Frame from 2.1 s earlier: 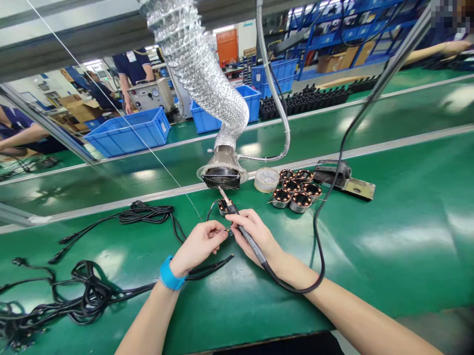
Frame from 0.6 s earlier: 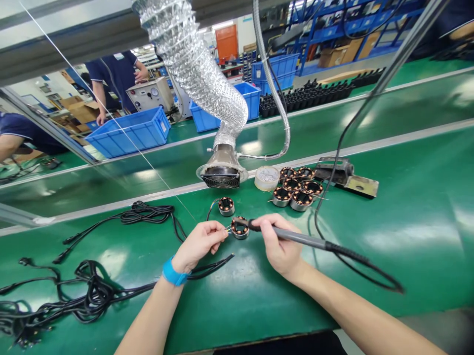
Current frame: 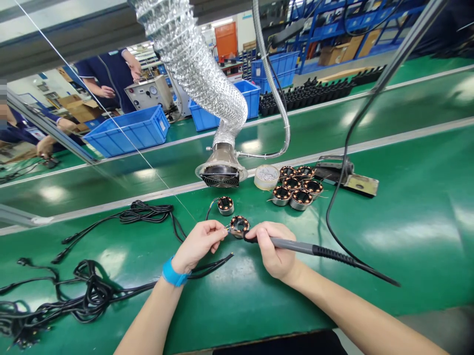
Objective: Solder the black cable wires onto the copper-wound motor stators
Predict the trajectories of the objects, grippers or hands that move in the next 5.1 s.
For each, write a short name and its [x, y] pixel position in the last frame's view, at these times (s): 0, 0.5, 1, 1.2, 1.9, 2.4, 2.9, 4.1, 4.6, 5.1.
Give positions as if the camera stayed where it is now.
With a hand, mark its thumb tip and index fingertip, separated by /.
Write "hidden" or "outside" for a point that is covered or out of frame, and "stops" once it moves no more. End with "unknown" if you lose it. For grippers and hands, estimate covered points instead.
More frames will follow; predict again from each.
gray soldering iron: [290, 245] [295, 241] [295, 241] [295, 242] [295, 242] [293, 241] [255, 245] [290, 217] [290, 211] [290, 210]
copper-wound motor stator: [226, 205] [226, 205] [226, 205] [226, 205] [226, 205] [226, 205] [226, 205] [226, 205] [229, 207] [188, 184]
copper-wound motor stator: [239, 227] [239, 227] [239, 227] [239, 227] [239, 227] [239, 227] [235, 229] [234, 223] [235, 222] [198, 190]
thin silver solder wire: [179, 201] [179, 201] [180, 202] [179, 202] [180, 200] [181, 200] [181, 199] [177, 203] [175, 211] [175, 211]
left hand: [232, 230]/[225, 238] [232, 230]/[225, 237] [231, 230]/[225, 237] [232, 231]/[225, 236] [229, 229]/[224, 237] [230, 223]/[229, 230] [229, 223]/[226, 234] [212, 209]/[217, 203] [234, 232]/[235, 224] [200, 191]/[192, 197]
right hand: [259, 228]/[248, 241] [264, 225]/[251, 235] [265, 224]/[251, 234] [266, 224]/[252, 234] [266, 224]/[252, 233] [264, 223]/[251, 231] [238, 232]/[230, 224] [277, 201]/[271, 186] [293, 201]/[281, 192] [293, 201]/[282, 190]

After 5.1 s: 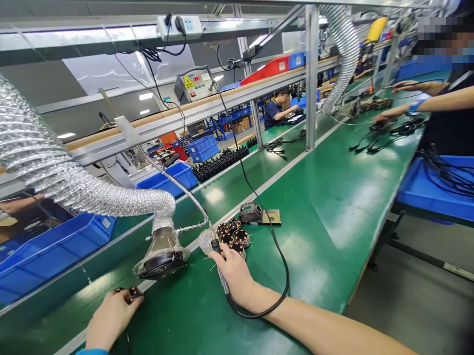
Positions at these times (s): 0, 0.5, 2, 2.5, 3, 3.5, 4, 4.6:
gray soldering iron: [221, 271] [224, 263] [214, 274] [215, 287] [218, 288] [208, 299] [202, 304] [205, 300]
copper-wound motor stator: [121, 293] hidden [24, 334] stops
copper-wound motor stator: [133, 295] [133, 257] [34, 335] stops
copper-wound motor stator: [222, 252] [222, 251] [216, 260] [212, 273] [212, 274] [202, 292] [198, 299] [198, 298]
thin silver solder wire: outside outside outside outside outside [92, 331] [102, 316] [112, 308]
left hand: [140, 293]/[133, 306] [144, 255]/[143, 254] outside outside outside [164, 318]/[168, 321] [179, 303]/[180, 309] [173, 305]/[175, 310]
right hand: [222, 260]/[210, 255] [221, 259]/[210, 251] [202, 277]/[199, 262] [204, 285]/[198, 273] [210, 286]/[200, 272] [198, 304]/[188, 291] [195, 309]/[183, 300] [197, 308]/[187, 295]

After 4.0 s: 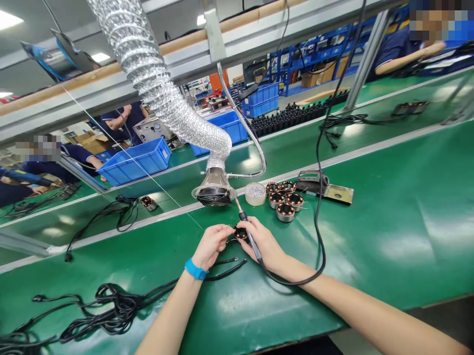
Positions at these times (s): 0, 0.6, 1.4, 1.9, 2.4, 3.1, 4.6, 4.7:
gray soldering iron: [251, 238] [254, 237] [253, 237] [252, 238] [254, 237] [241, 236] [236, 245] [236, 245]
copper-wound motor stator: [241, 234] [242, 232] [241, 232] [239, 232] [239, 233] [233, 236] [228, 238] [227, 237]
thin silver solder wire: [185, 212] [186, 211] [186, 214] [185, 217] [189, 213] [179, 214] [190, 203] [186, 208]
left hand: [233, 229]/[231, 233] [224, 229]/[225, 232] [230, 238]/[229, 242] [230, 229]/[233, 240] [229, 259]/[225, 261] [222, 240]/[223, 245] stops
right hand: [244, 239]/[236, 228] [244, 239]/[239, 226] [242, 240]/[238, 227] [241, 239]/[237, 228] [241, 238]/[238, 225] [225, 237]/[223, 225] [227, 239]/[217, 234] [227, 239]/[217, 233]

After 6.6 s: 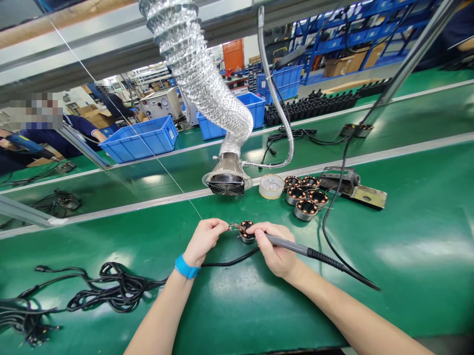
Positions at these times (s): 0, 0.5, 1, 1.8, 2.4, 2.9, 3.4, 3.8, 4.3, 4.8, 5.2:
gray soldering iron: [283, 243] [283, 243] [260, 240] [252, 240] [290, 246] [289, 249] [293, 249] [293, 250] [279, 246] [250, 238] [254, 242]
thin silver solder wire: [189, 200] [189, 201] [192, 200] [191, 200] [189, 200] [190, 200] [190, 201] [190, 201] [191, 201] [193, 200] [198, 199]
left hand: [230, 225]/[231, 230] [230, 225]/[230, 230] [235, 226]/[234, 233] [235, 229]/[232, 237] [234, 229]/[230, 237] [236, 230]/[232, 238] [235, 230]/[232, 238] [236, 230]/[233, 239] [236, 229]/[232, 238] [234, 227]/[231, 237] [236, 234]/[234, 237]
right hand: [258, 230]/[248, 233] [258, 230]/[248, 234] [245, 229]/[237, 222] [242, 232]/[231, 221] [260, 233]/[252, 235] [261, 237]/[252, 242] [264, 237]/[255, 242] [265, 237]/[254, 241] [255, 232]/[246, 229] [240, 232]/[229, 217] [243, 234]/[232, 222]

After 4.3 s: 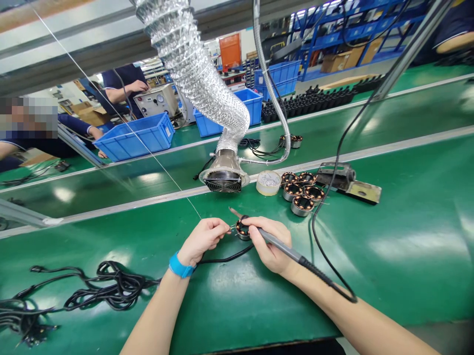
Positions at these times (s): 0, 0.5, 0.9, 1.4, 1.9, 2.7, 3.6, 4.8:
gray soldering iron: [276, 242] [247, 234] [251, 238] [251, 238] [255, 229] [295, 245] [288, 243] [294, 243]
right hand: [252, 227]/[243, 225] [237, 228]/[226, 214] [241, 230]/[229, 218] [241, 235]/[230, 220] [243, 227]/[236, 212] [266, 227]/[258, 241] [262, 228]/[252, 241] [267, 226]/[254, 238]

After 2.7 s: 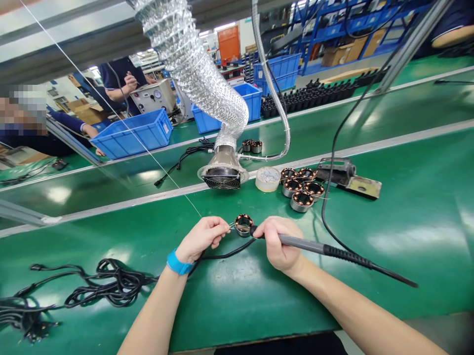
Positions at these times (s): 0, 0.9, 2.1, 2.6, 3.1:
right hand: [265, 224]/[257, 238] [261, 224]/[251, 237] [266, 222]/[253, 235] [272, 222]/[257, 235] [277, 222]/[261, 234]

